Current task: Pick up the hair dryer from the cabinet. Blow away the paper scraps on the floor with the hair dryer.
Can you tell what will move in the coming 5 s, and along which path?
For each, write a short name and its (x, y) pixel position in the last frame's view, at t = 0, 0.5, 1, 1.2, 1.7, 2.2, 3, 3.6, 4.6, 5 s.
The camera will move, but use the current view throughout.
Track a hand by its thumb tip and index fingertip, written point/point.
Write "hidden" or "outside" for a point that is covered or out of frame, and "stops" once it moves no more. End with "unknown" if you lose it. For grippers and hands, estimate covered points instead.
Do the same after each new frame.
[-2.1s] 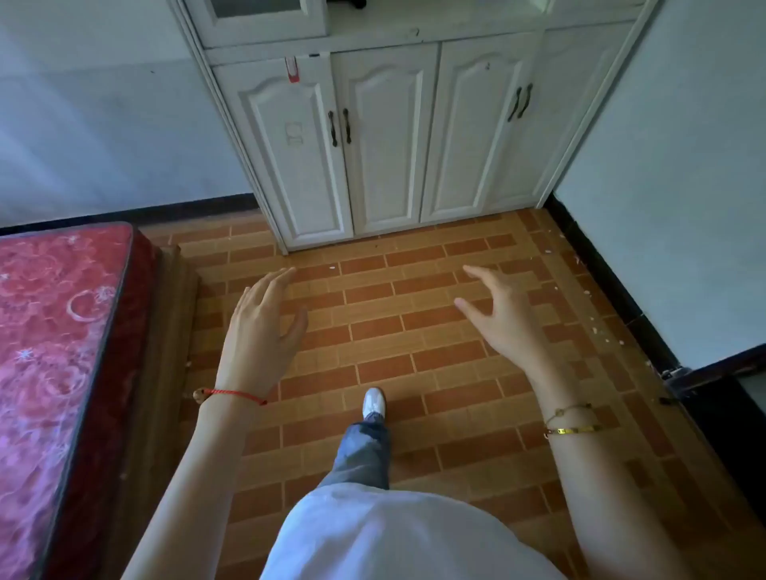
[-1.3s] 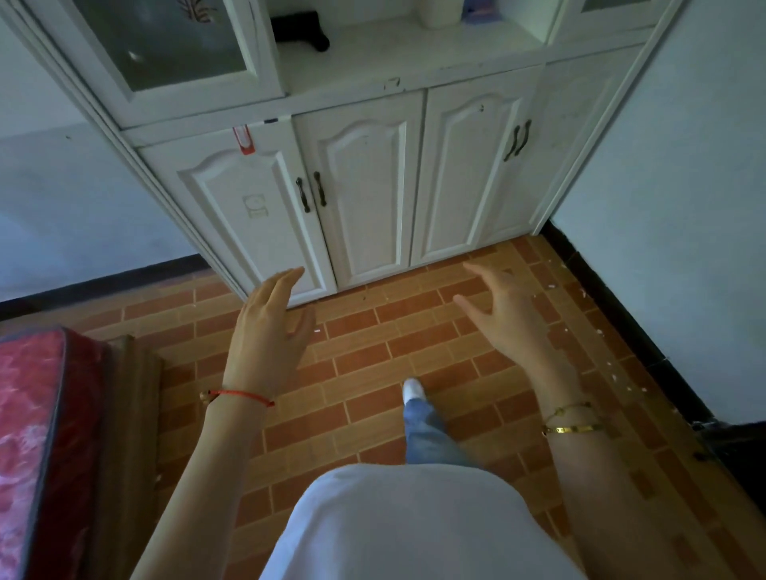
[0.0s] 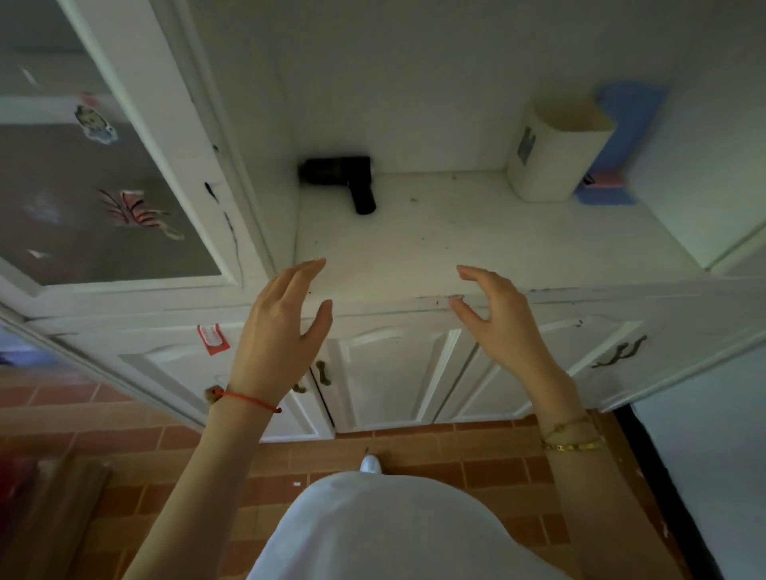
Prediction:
black handheld hair dryer: (347, 175) (347, 175) (347, 175) (346, 174) (358, 173) (391, 199) (515, 270) outside outside outside
left hand: (326, 305)/(320, 264) (337, 228)/(330, 196) (330, 205)/(319, 184) (328, 204)/(317, 187) (331, 173)/(334, 195) (358, 176)/(363, 182) (482, 234)/(486, 245) (762, 405)/(759, 421) outside outside
right hand: (451, 300)/(459, 269) (417, 220)/(422, 200) (362, 181)/(377, 186) (346, 183)/(366, 193) (364, 185)/(377, 195) (402, 211)/(406, 217) (505, 282)/(499, 286) outside/(756, 479) outside outside

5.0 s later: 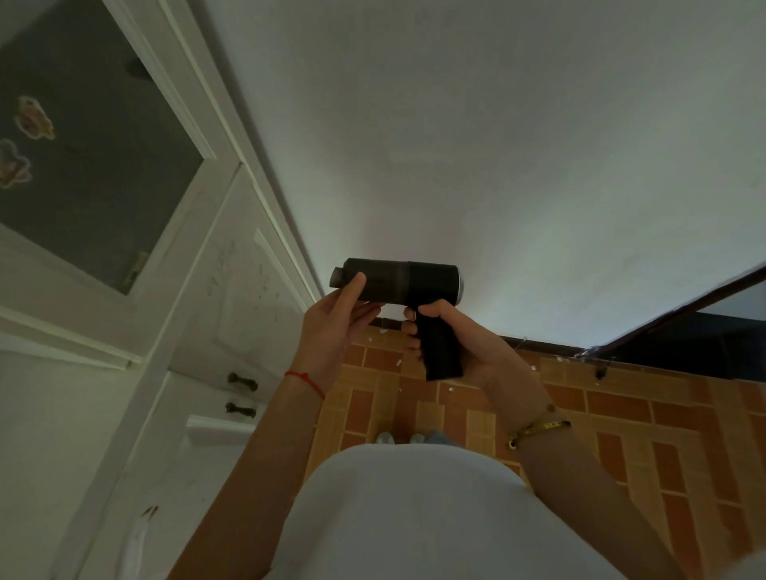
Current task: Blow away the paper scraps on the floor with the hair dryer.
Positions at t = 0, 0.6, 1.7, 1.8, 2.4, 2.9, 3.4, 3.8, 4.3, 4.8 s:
black handheld hair dryer: (414, 287) (420, 275) (402, 334) (400, 339) (384, 342) (379, 337) (384, 337) (385, 335) (374, 338) (351, 330)
left hand: (361, 283)/(368, 284) (368, 275)/(375, 279) (372, 353)/(368, 349) (368, 359)/(366, 353) (367, 369)/(361, 359) (367, 369)/(361, 358) (367, 368)/(361, 357) (367, 368)/(361, 357) (366, 369)/(360, 358) (353, 371)/(345, 361)
right hand: (412, 315)/(409, 321) (417, 299)/(410, 307) (399, 346)/(402, 348) (398, 351)/(400, 352) (380, 348)/(385, 346) (373, 342)/(380, 336) (380, 342)/(388, 330) (380, 339)/(389, 328) (369, 343)/(375, 333) (345, 336)/(352, 324)

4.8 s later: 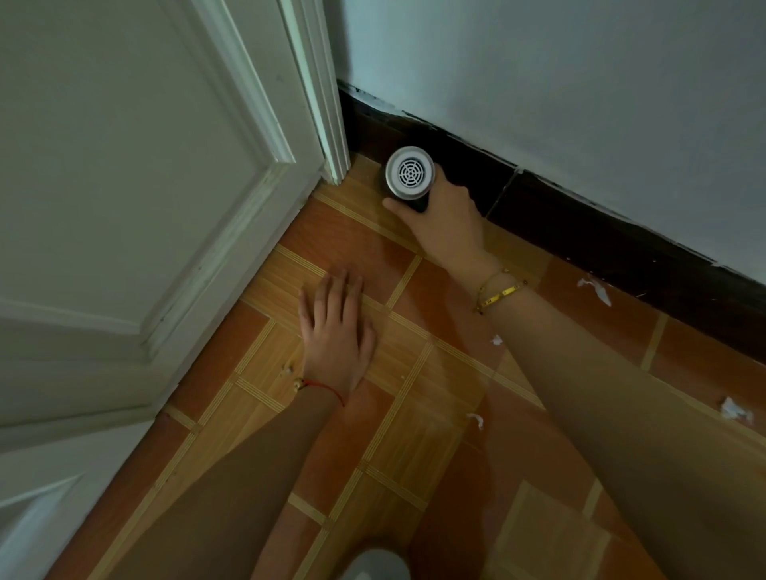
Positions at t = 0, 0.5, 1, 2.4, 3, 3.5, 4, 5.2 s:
black handheld hair dryer: (408, 179) (392, 178) (441, 205) (352, 210) (350, 190) (392, 220) (465, 285) (554, 357)
left hand: (367, 316)/(355, 278) (367, 315)/(355, 277) (367, 317)/(355, 278) (328, 349)/(308, 315) (328, 350)/(308, 316) (328, 351)/(309, 317) (414, 347)/(411, 307) (438, 357)/(434, 320)
right hand: (382, 197)/(416, 169) (371, 196)/(401, 165) (416, 221)/(449, 195) (328, 233)/(356, 208) (323, 214)/(353, 191) (369, 246)/(395, 215) (447, 310)/(464, 282) (536, 382)/(548, 356)

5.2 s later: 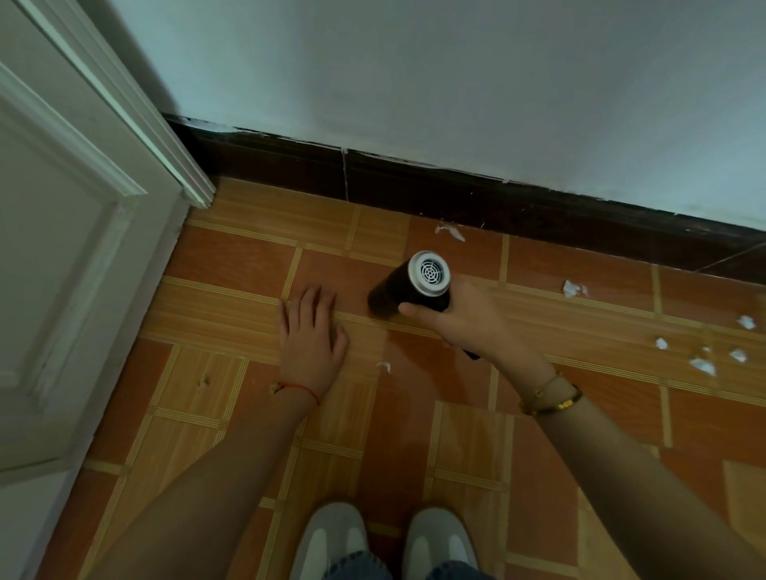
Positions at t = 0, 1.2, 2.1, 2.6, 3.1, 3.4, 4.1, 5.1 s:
black handheld hair dryer: (414, 285) (481, 229) (436, 238) (439, 232) (432, 250) (438, 243) (438, 262) (444, 328)
left hand: (338, 324)/(327, 295) (355, 309)/(354, 279) (356, 309)/(354, 279) (356, 309)/(354, 278) (356, 310)/(353, 278) (356, 309)/(353, 277) (351, 310)/(355, 277) (340, 348)/(343, 309)
right hand: (403, 307)/(413, 287) (459, 242)/(485, 225) (420, 252)/(444, 221) (421, 244)/(452, 214) (422, 265)/(442, 229) (424, 257)/(442, 241) (425, 280)/(439, 264) (429, 350)/(448, 323)

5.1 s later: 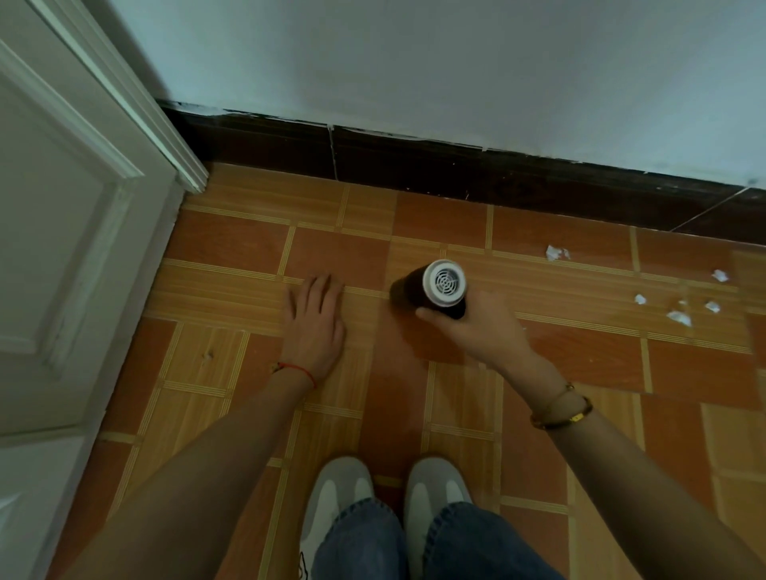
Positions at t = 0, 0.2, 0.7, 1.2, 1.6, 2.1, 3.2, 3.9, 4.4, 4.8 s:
black handheld hair dryer: (432, 288) (445, 280) (493, 270) (492, 237) (523, 220) (523, 210) (583, 276) (624, 256) (622, 244) (610, 235)
left hand: (336, 317)/(337, 280) (353, 305)/(352, 276) (401, 295)/(387, 268) (399, 294)/(386, 265) (398, 293)/(386, 265) (398, 293)/(386, 265) (462, 292)/(458, 264) (472, 294)/(469, 266) stops
right hand: (419, 308)/(436, 285) (430, 297)/(449, 274) (475, 283)/(494, 271) (472, 247)/(499, 228) (501, 228)/(534, 214) (501, 220)/(534, 204) (561, 286)/(589, 270) (598, 260)/(620, 259) (599, 249)/(618, 246) (587, 239)/(613, 229)

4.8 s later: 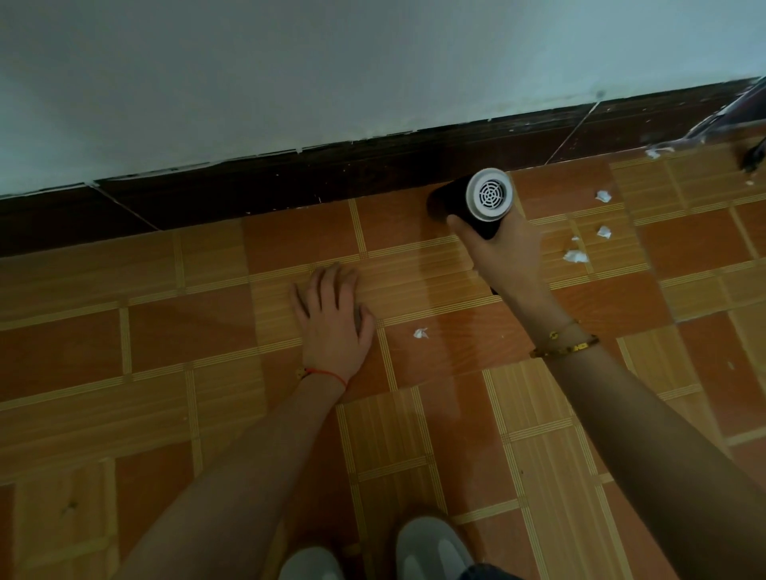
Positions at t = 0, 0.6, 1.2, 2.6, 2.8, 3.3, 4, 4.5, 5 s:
black handheld hair dryer: (475, 201) (439, 206) (464, 198) (473, 324) (482, 326) (535, 326) (614, 281) (601, 253) (588, 237)
left hand: (361, 306)/(349, 274) (361, 305)/(350, 274) (361, 306)/(349, 275) (364, 321)/(353, 290) (368, 331)/(358, 300) (391, 331)/(382, 301) (461, 293)/(452, 261) stops
right hand: (451, 216)/(478, 191) (423, 226)/(441, 208) (447, 217)/(464, 211) (465, 351)/(475, 316) (468, 353)/(479, 320) (513, 348)/(538, 317) (591, 289)/(612, 287) (580, 263)/(596, 259) (567, 246)/(592, 231)

